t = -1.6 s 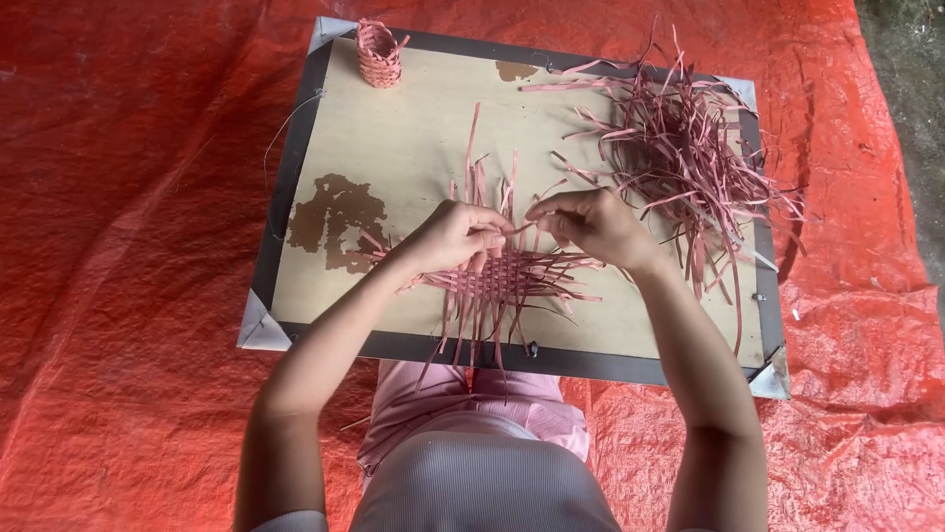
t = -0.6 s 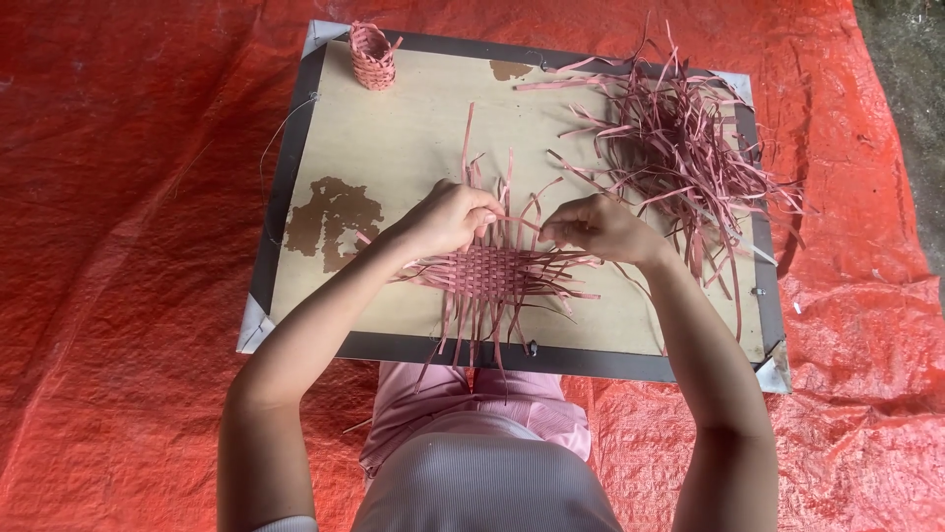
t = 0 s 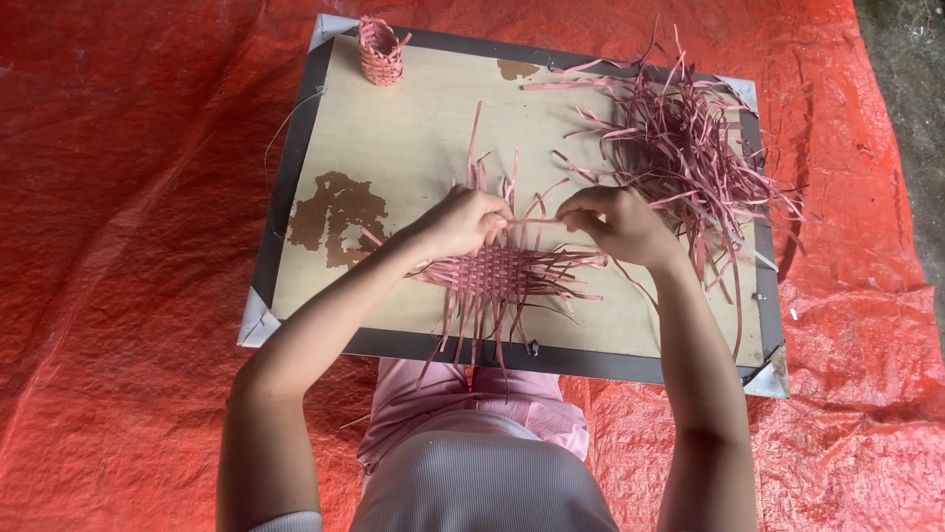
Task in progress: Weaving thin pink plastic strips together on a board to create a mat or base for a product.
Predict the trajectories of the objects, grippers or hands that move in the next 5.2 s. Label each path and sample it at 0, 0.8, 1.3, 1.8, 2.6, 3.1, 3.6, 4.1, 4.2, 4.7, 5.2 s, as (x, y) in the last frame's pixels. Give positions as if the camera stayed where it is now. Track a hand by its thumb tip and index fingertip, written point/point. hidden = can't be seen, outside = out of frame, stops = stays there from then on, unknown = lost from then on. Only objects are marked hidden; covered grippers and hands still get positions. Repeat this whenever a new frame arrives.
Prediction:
single pink plastic strip: (537, 220) (513, 194) (520, 214) (521, 216) (515, 237) (516, 223) (536, 230) (541, 223) (538, 218) (517, 214) (516, 217)
left hand: (502, 217)/(507, 232) (497, 238)/(505, 239) (500, 265)/(507, 249) (533, 278)/(528, 247) (534, 297)/(528, 257) (536, 298)/(530, 247) (535, 299)/(529, 242) (537, 301)/(534, 244) (537, 298)/(536, 244) (537, 299)/(519, 232) (538, 301)/(517, 230)
right hand: (566, 218)/(561, 218) (540, 210)/(524, 206) (561, 211)/(550, 218) (549, 224)/(536, 224) (532, 242)/(522, 232) (534, 236)/(528, 229) (544, 224)/(546, 218) (546, 235)/(545, 223) (545, 234)/(542, 229) (532, 233)/(526, 219) (540, 229)/(535, 220)

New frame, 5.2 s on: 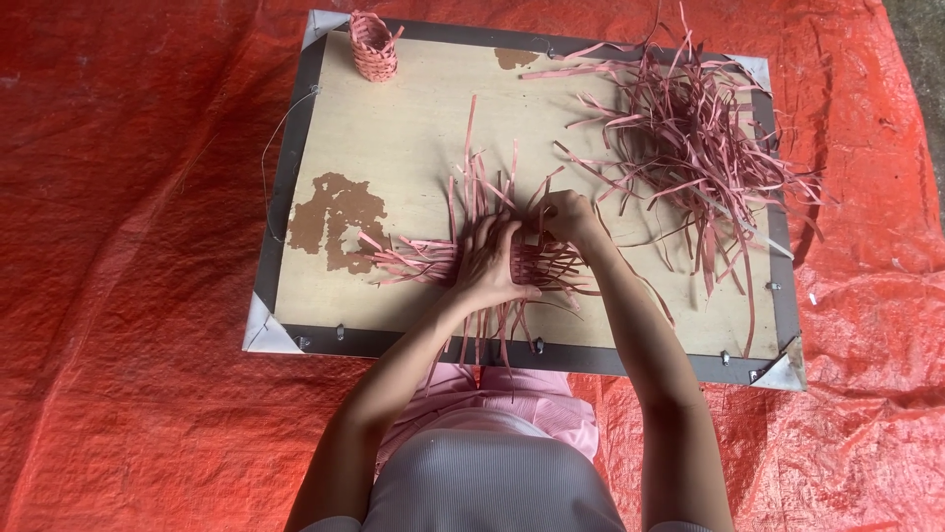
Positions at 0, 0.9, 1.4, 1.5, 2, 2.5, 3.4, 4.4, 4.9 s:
single pink plastic strip: (517, 210) (510, 212) (518, 203) (520, 202) (523, 203) (508, 223) (518, 237) (512, 241) (508, 230)
left hand: (540, 297)/(517, 224) (509, 220)/(514, 202) (513, 211)/(511, 205) (508, 199)/(504, 199) (520, 214)/(512, 211) (500, 222)/(521, 230) (502, 237)/(503, 236) (499, 238)/(497, 238) (500, 235)/(502, 232)
right hand: (542, 221)/(536, 212) (534, 230)/(544, 224) (527, 217)/(540, 223) (527, 214)/(540, 221) (534, 212)/(533, 210) (535, 212)/(529, 211) (540, 236)/(537, 236) (552, 201)/(544, 198) (524, 235)/(508, 229)

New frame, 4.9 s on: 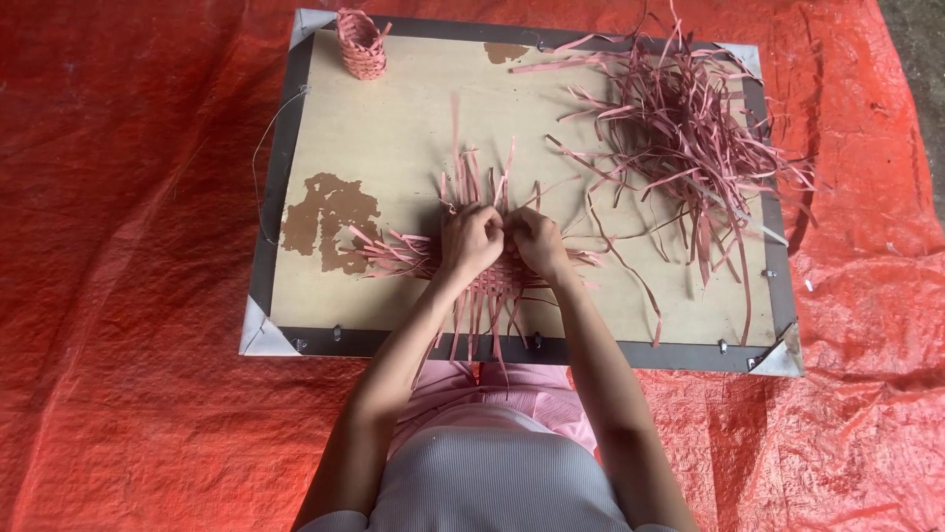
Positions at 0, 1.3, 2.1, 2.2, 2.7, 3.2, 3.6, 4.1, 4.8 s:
single pink plastic strip: (503, 226) (493, 222) (488, 225) (487, 224) (480, 224) (482, 215) (483, 213) (478, 226) (462, 234)
left hand: (496, 231)/(497, 228) (492, 216)/(494, 212) (475, 211)/(486, 208) (473, 212)/(483, 213) (457, 225)/(468, 236) (470, 221)/(469, 216) (482, 217)/(478, 215) (463, 220)/(473, 209) (430, 197)/(445, 193)
right hand: (519, 231)/(503, 225) (496, 229)/(494, 225) (497, 229)/(500, 219) (495, 228)/(497, 229) (486, 226)/(486, 220) (490, 223)/(490, 220) (493, 222)/(491, 219) (486, 229)/(486, 225) (474, 234)/(470, 227)

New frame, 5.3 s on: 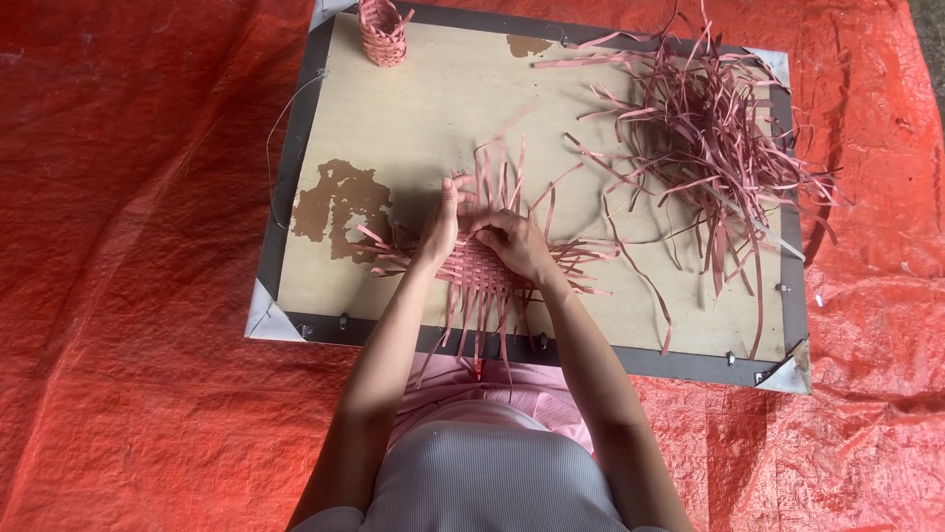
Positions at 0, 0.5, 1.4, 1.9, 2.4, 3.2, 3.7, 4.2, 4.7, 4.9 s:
single pink plastic strip: (471, 233) (469, 215) (484, 222) (478, 220) (486, 226) (472, 227) (493, 230) hidden hidden hidden
left hand: (448, 178)/(471, 180) (440, 189)/(466, 213) (482, 221)/(487, 238) (461, 230)/(472, 215) (452, 243)/(465, 222) (425, 241)/(436, 232) (474, 245)/(483, 226) (482, 250)/(490, 228) stops
right hand: (473, 234)/(469, 230) (480, 216)/(478, 210) (481, 217)/(477, 209) (486, 228)/(480, 219) (504, 240)/(501, 230) (507, 243)/(507, 230) (510, 252)/(507, 230) (515, 253)/(514, 224) (532, 238)/(530, 237) (554, 221)/(559, 223)

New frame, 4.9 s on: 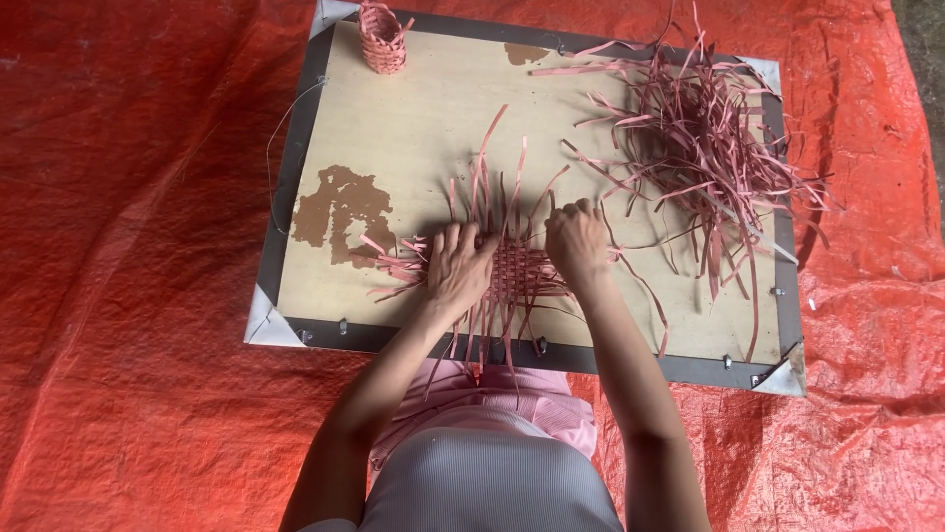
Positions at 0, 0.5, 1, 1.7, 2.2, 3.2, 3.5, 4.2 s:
left hand: (486, 254)/(494, 241) (486, 255)/(493, 243) (484, 256)/(492, 245) (486, 257)/(490, 246) (487, 257)/(491, 246) (487, 258)/(495, 247) (489, 257)/(496, 245) (460, 254)/(466, 238)
right hand: (552, 230)/(557, 231) (554, 222)/(552, 218) (568, 232)/(575, 225) (556, 254)/(549, 252) (546, 279)/(534, 257) (537, 303)/(544, 274) (547, 298)/(558, 279) (539, 297)/(539, 261)

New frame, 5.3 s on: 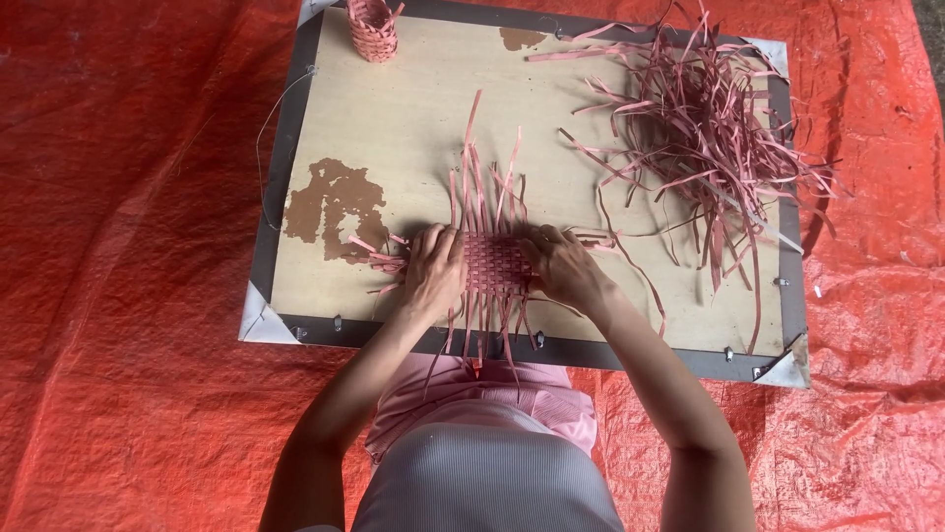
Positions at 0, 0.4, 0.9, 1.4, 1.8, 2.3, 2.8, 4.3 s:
left hand: (456, 252)/(460, 236) (456, 252)/(461, 236) (441, 266)/(446, 238) (443, 283)/(453, 246) (447, 284)/(454, 245) (538, 287)/(521, 253) (531, 294)/(525, 250) (527, 297)/(532, 236)
right hand: (527, 292)/(520, 250) (528, 288)/(531, 248) (529, 291)/(530, 247) (529, 291)/(530, 245) (531, 290)/(536, 246) (539, 264)/(531, 234) (545, 259)/(539, 244) (544, 276)/(537, 258)

